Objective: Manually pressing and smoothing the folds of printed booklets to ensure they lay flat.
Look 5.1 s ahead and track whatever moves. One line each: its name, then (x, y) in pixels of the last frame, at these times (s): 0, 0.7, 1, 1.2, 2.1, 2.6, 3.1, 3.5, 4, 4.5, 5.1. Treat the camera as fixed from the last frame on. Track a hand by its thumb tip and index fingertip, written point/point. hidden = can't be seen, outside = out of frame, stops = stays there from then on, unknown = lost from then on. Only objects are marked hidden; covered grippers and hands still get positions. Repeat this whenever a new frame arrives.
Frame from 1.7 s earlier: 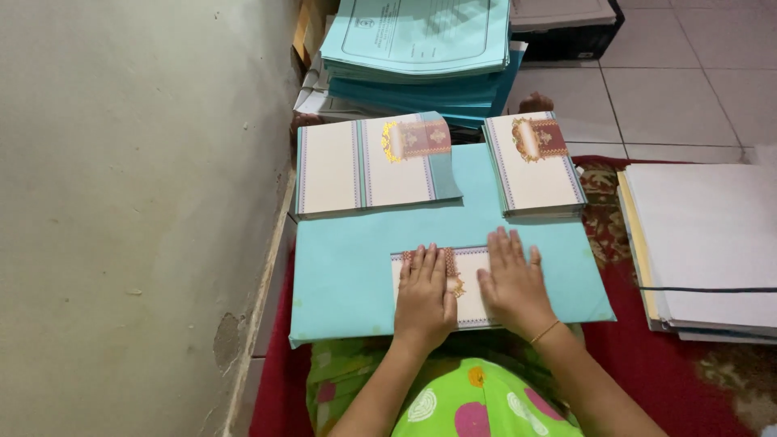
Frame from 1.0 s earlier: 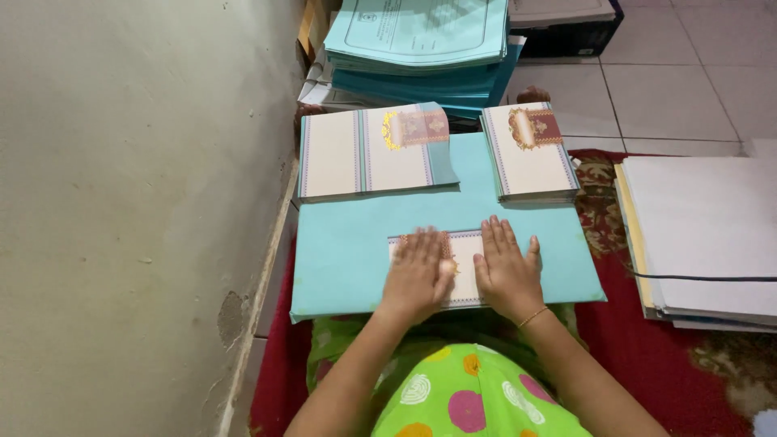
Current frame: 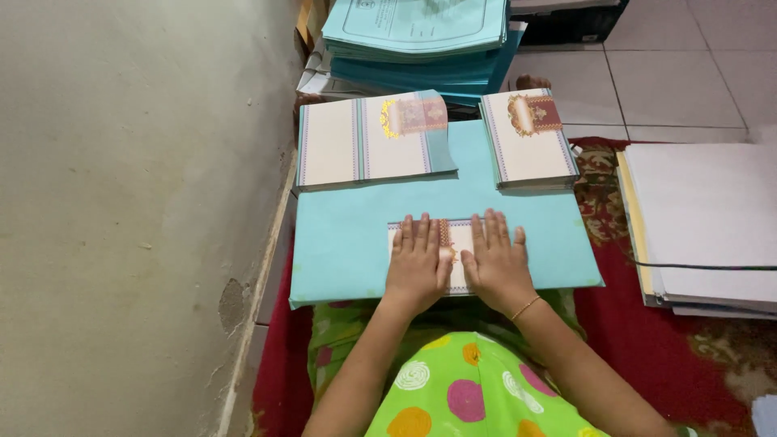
folded cream invitation card with maroon and gold emblem: (450, 257) (448, 257) (451, 265) (450, 264) (554, 120) (528, 134) stops
cream invitation card with teal stripes and maroon emblem: (373, 138) (373, 138) (373, 138) (373, 138) (373, 138) (373, 138) (373, 138) (373, 138) (373, 138) (374, 156) (417, 255)
left hand: (449, 254)/(435, 222) (452, 265)/(430, 224) (455, 282)/(437, 230) (456, 285)/(436, 229) (509, 213)/(485, 161) (508, 184)/(499, 160) (506, 178)/(497, 158) (393, 173)/(387, 150) (371, 176)/(369, 165) (386, 191)/(377, 182) (431, 258)/(396, 220)
right hand: (463, 250)/(473, 218) (453, 259)/(454, 224) (449, 270)/(454, 210) (449, 257)/(460, 218) (593, 144)/(600, 129) (564, 152)/(577, 131) (554, 157)/(564, 139) (482, 163)/(472, 148) (421, 173)/(411, 157) (433, 181)/(428, 178) (489, 302)/(477, 285)

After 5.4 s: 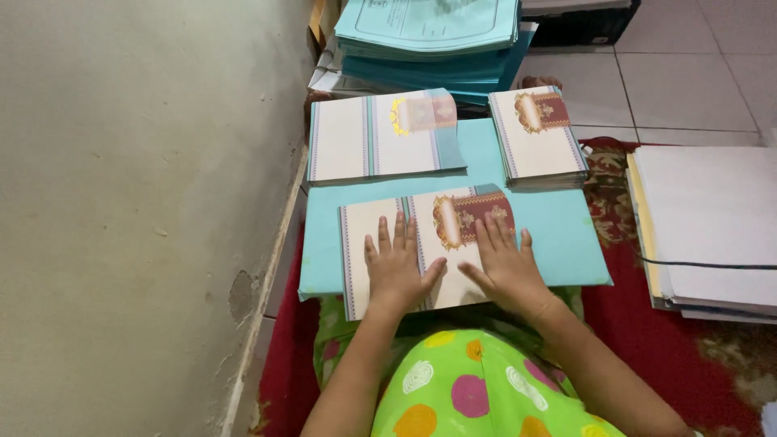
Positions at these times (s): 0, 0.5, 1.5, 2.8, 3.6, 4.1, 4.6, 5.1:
cream invitation card with teal stripes and maroon emblem: (426, 252) (426, 252) (427, 246) (426, 242) (428, 238) stops
left hand: (445, 257)/(414, 221) (442, 251)/(407, 218) (445, 255)/(410, 218) (429, 249)/(424, 207) (437, 223)/(408, 196) (459, 246)/(432, 215) (471, 281)/(448, 241) (471, 282)/(451, 240)
right hand: (456, 263)/(476, 225) (472, 308)/(485, 262) (450, 221)/(469, 188) (451, 223)/(471, 190) (455, 221)/(476, 191) stops

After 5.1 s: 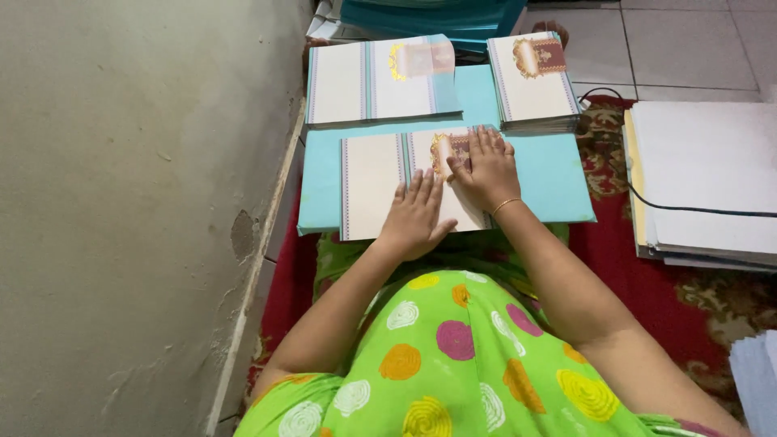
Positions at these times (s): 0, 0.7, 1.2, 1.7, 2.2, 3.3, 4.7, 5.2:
left hand: (458, 217)/(441, 181) (444, 179)/(420, 152) (443, 181)/(417, 153) (443, 181)/(416, 152) (441, 180)/(416, 152) (444, 181)/(417, 152) (428, 162)/(407, 134) (436, 177)/(420, 143)
right hand: (448, 158)/(469, 131) (449, 159)/(469, 130) (450, 212)/(471, 178) (458, 228)/(478, 193) (443, 164)/(465, 135) (445, 173)/(470, 142) (446, 156)/(467, 131) (446, 158)/(467, 132)

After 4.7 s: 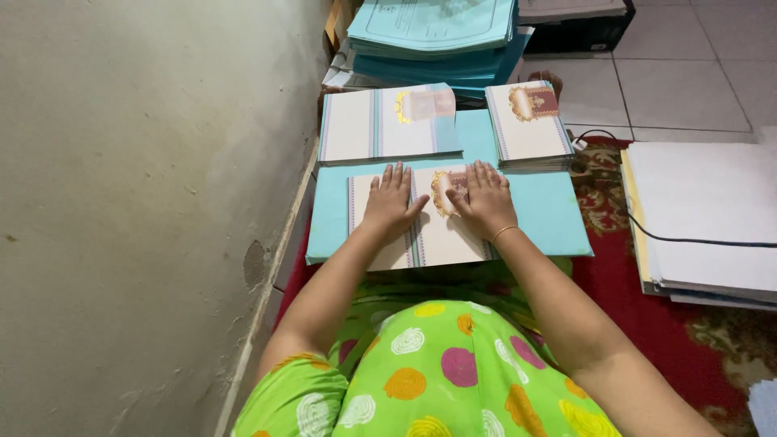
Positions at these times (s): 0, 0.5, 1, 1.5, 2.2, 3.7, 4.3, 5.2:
cream invitation card with teal stripes and maroon emblem: (425, 217) (425, 220) (426, 219) (426, 220) (486, 194) (458, 211) stops
left hand: (429, 197)/(410, 171) (435, 210)/(421, 179) (446, 248)/(449, 211) (444, 291)/(432, 237) (511, 267)/(480, 187) (442, 189)/(420, 166) (450, 200)/(430, 176) (457, 221)/(438, 190)
right hand: (446, 191)/(467, 169) (446, 193)/(466, 169) (446, 193)/(467, 169) (450, 191)/(467, 170) (508, 175)/(487, 159) (454, 194)/(453, 173) stops

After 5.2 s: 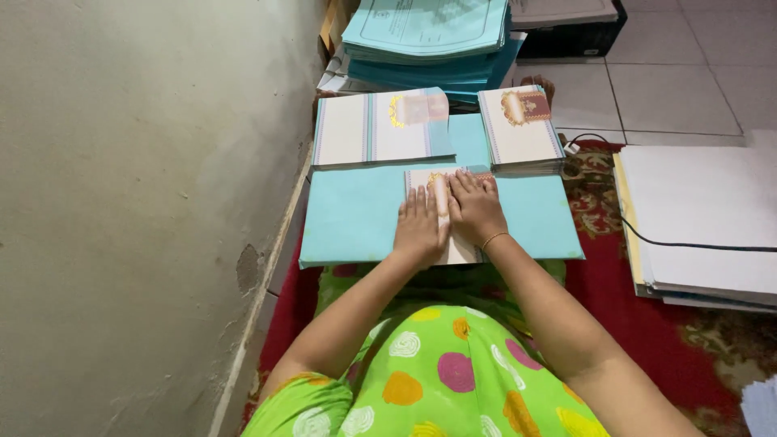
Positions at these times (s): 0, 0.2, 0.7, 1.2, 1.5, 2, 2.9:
left hand: (450, 224)/(431, 193) (457, 244)/(441, 211) (453, 252)/(435, 218) (447, 214)/(429, 189) (446, 220)/(429, 192) (471, 279)/(461, 223) (406, 230)/(405, 206)
right hand: (449, 198)/(448, 177) (448, 197)/(448, 177) (449, 199)/(448, 178) (447, 200)/(447, 178) (446, 204)/(447, 181) (471, 230)/(473, 203) (460, 230)/(457, 203)

